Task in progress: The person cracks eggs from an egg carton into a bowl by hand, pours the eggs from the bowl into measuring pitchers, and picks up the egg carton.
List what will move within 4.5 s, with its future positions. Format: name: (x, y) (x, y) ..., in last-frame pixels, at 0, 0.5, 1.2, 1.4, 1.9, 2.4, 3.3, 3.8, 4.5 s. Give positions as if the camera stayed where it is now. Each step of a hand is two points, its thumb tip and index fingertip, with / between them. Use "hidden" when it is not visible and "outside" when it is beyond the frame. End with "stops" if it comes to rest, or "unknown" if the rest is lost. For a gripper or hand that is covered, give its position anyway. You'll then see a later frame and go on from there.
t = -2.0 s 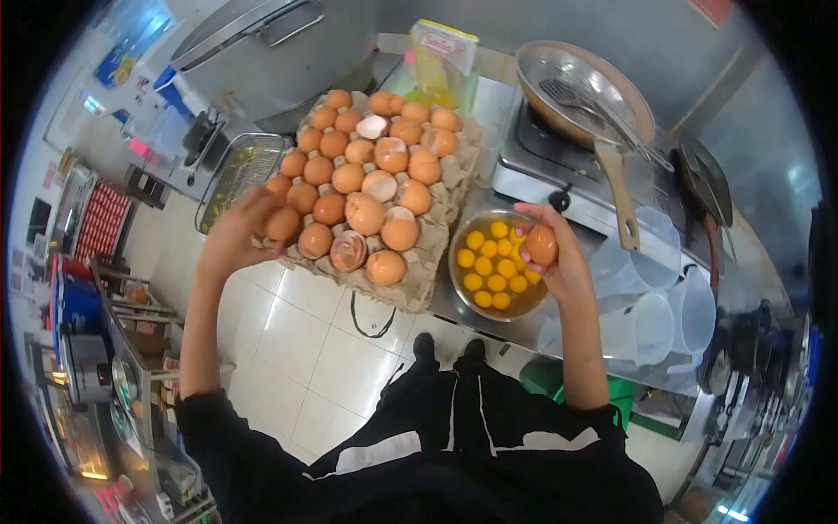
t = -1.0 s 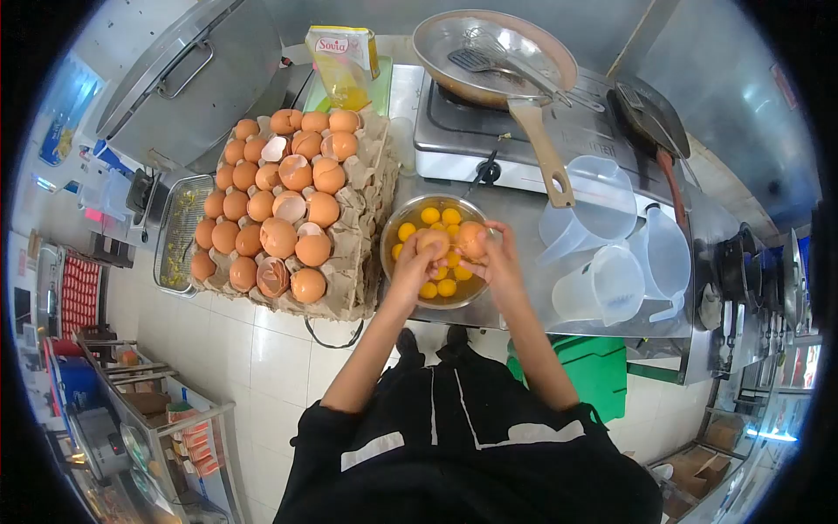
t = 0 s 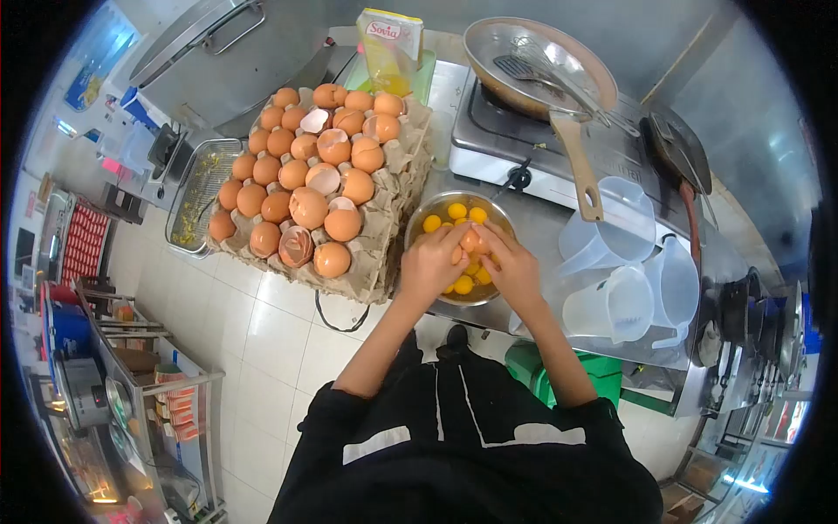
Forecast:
brown egg: (473, 241) (346, 83) (328, 98) stops
brown egg: (454, 253) (430, 264) (444, 251) (448, 248) (458, 239) (454, 245) (439, 247) (238, 323) (307, 316)
brown egg: (251, 199) (251, 199) (236, 198) (231, 198) (511, 216) (483, 242) (480, 219) (245, 204) (255, 200)
left hand: (464, 256)/(466, 219) (453, 260)/(437, 233) (457, 274)/(452, 260) (438, 257)/(446, 247) (444, 225)/(462, 229) (477, 250)/(473, 229) (462, 244)/(437, 198) (230, 301)/(222, 292) (315, 307)/(303, 287)
right hand: (487, 259)/(477, 226) (325, 97)/(336, 67) (249, 214)/(252, 197) (236, 212)/(237, 190) (499, 235)/(528, 202) (500, 238)/(494, 231) (470, 239)/(477, 201) (236, 221)/(232, 175) (481, 288)/(468, 283)

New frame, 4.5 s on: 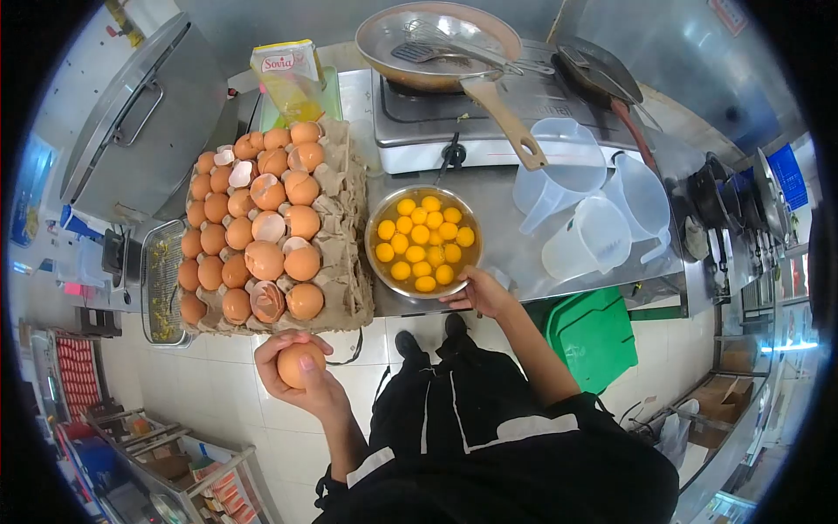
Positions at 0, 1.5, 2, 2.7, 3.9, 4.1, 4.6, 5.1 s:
stainless steel bowl: (423, 242) (650, 196) (647, 145) (645, 135) (645, 123) (647, 128) (434, 244) (431, 218)
brown egg: (300, 364) (349, 341) (364, 325) (349, 339) (315, 376) (310, 378) (288, 402) (241, 415)
left hand: (304, 352)/(285, 338) (356, 326)/(334, 311) (369, 304)/(338, 297) (351, 321)/(325, 312) (313, 361)/(297, 349) (307, 364)/(292, 352) (284, 402)/(269, 386) (235, 437)/(219, 407)
right hand: (456, 272)/(442, 273) (675, 252)/(653, 246) (670, 184)/(657, 182) (667, 171)/(658, 168) (663, 158)/(648, 158) (674, 167)/(660, 159) (484, 271)/(479, 278) (456, 251)/(466, 249)

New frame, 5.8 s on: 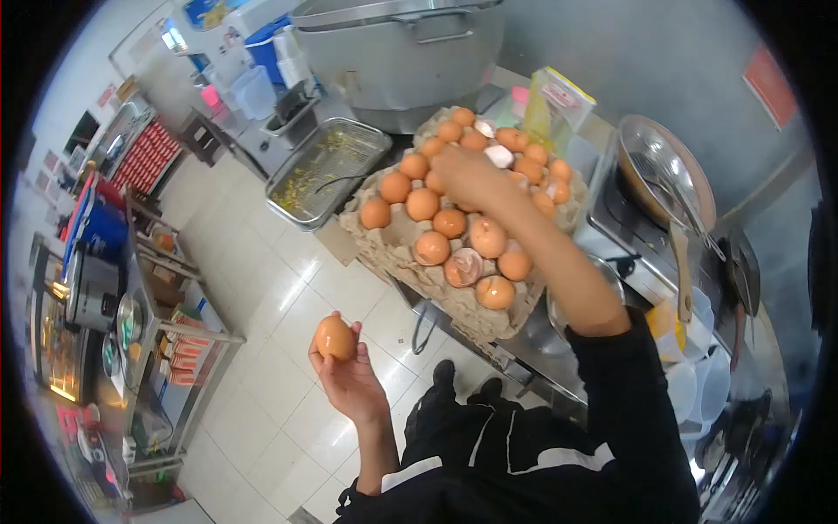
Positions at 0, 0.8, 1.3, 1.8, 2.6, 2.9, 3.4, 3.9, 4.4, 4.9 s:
brown egg: (335, 338) (362, 361) (575, 360) (583, 309) (586, 298) (585, 303) (567, 304) (555, 296) (565, 298) (590, 295)
brown egg: (437, 179) (434, 166) (631, 331) (615, 317) (600, 302) (598, 299) (530, 205) (441, 180) stops
brown egg: (460, 160) (460, 160) (460, 160) (460, 160) (460, 160) (460, 160) (460, 160) (456, 161) (472, 137) (616, 299)
left hand: (325, 354)/(322, 328) (341, 375)/(356, 339) (567, 348)/(582, 350) (580, 302)/(584, 301) (599, 311)/(598, 293) (594, 312)/(601, 286) (586, 308)/(575, 292) (572, 296)/(567, 278) (557, 295)/(563, 281) (593, 288)/(598, 289)
right hand: (452, 182)/(448, 178) (446, 186)/(435, 158) (617, 343)/(641, 325) (608, 321)/(626, 314) (599, 313)/(606, 290) (603, 321)/(610, 294) (524, 223)/(535, 183) (455, 162)/(459, 151) (470, 147)/(467, 121) (615, 309)/(637, 296)

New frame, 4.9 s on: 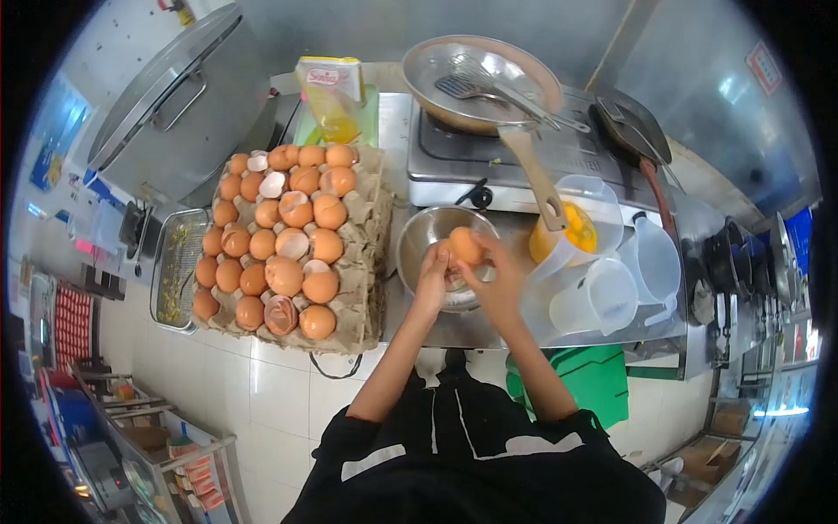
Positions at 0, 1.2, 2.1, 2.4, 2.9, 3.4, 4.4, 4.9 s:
brown egg: (444, 253) (420, 266) (418, 270) (424, 257) (447, 257) (448, 261) (437, 261) (431, 260)
brown egg: (465, 246) (454, 226) (244, 213) stops
brown egg: (253, 186) (253, 186) (249, 185) (305, 152) (479, 253) (470, 255) (251, 184) (251, 184)
brown egg: (206, 304) (206, 304) (206, 304) (206, 304) (206, 304) (206, 304) (203, 308) (380, 195)
left hand: (440, 246)/(453, 241) (443, 259)/(411, 225) (412, 264)/(410, 247) (408, 251)/(419, 243) (443, 246)/(445, 240) (464, 265)/(461, 238) (425, 265)/(413, 248) (416, 254)/(427, 244)
right hand: (468, 258)/(487, 231) (447, 243)/(450, 212) (252, 194)/(246, 173) (306, 163)/(307, 136) (486, 254)/(490, 241) (470, 270)/(470, 240) (207, 308)/(186, 313) (369, 233)/(378, 172)

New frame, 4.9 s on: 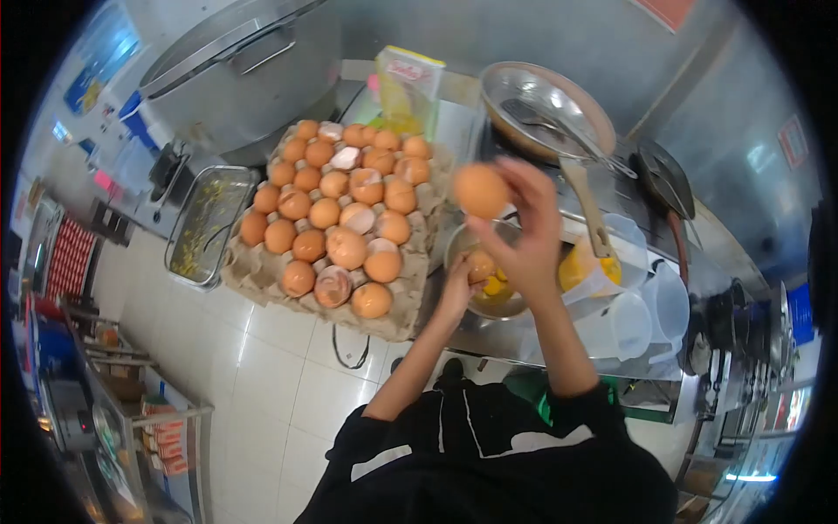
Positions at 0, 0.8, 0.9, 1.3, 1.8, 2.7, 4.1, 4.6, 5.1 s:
brown egg: (479, 266) (510, 265) (515, 265) (534, 265) (334, 265) (529, 274) (503, 262) (441, 205) (252, 230)
brown egg: (481, 190) (505, 261) (509, 262) (509, 244) (269, 262) stops
brown egg: (254, 227) (254, 227) (254, 227) (254, 227) (254, 227) (218, 203) (491, 266) (467, 260) (481, 262)
left hand: (467, 257)/(477, 250) (506, 271)/(505, 251) (507, 271)/(510, 249) (511, 261)/(508, 228) (251, 247)/(235, 232) (196, 199)/(228, 181) (505, 274)/(501, 251) (486, 260)/(466, 232) (487, 268)/(474, 246)
right hand: (470, 220)/(496, 169) (509, 268)/(508, 249) (518, 270)/(517, 251) (516, 257)/(523, 229) (302, 277)/(294, 203) (551, 254)/(525, 257) (518, 281)/(512, 253) (442, 229)/(436, 186) (263, 207)/(249, 192)

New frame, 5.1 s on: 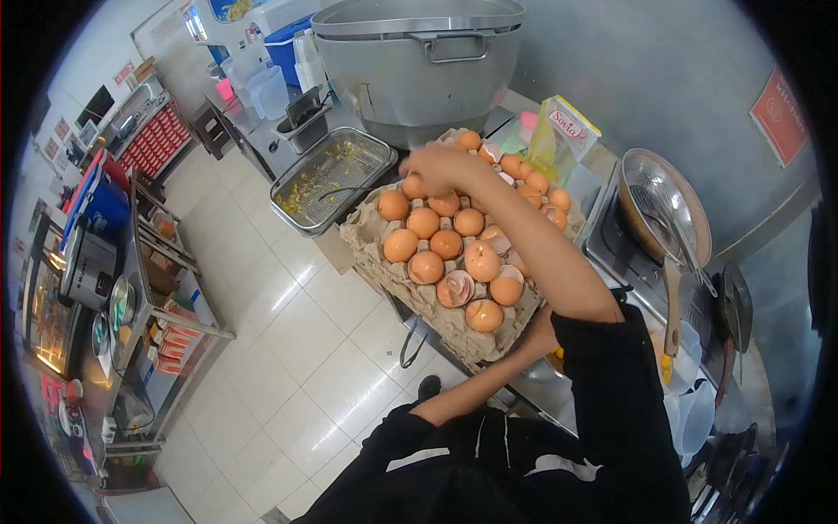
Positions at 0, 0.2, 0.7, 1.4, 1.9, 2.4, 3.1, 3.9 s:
brown egg: (415, 186) (414, 187) (599, 230) (599, 336) (595, 334) (607, 328) (416, 183) (416, 183)
brown egg: (437, 167) (437, 167) (437, 167) (437, 167) (437, 167) (437, 167) (435, 168) (627, 290)
left hand: (577, 328)/(573, 305) (579, 324)/(576, 308) (582, 313)/(586, 318) (596, 338)/(594, 327) (587, 338)/(593, 320) (590, 333)/(587, 294) (579, 336)/(579, 312) (570, 297)/(580, 304)
right hand: (411, 189)/(402, 169) (426, 197)/(410, 185) (593, 245)/(609, 207) (611, 339)/(604, 330) (587, 344)/(598, 321) (593, 337)/(606, 312) (448, 174)/(416, 162) (629, 300)/(645, 286)

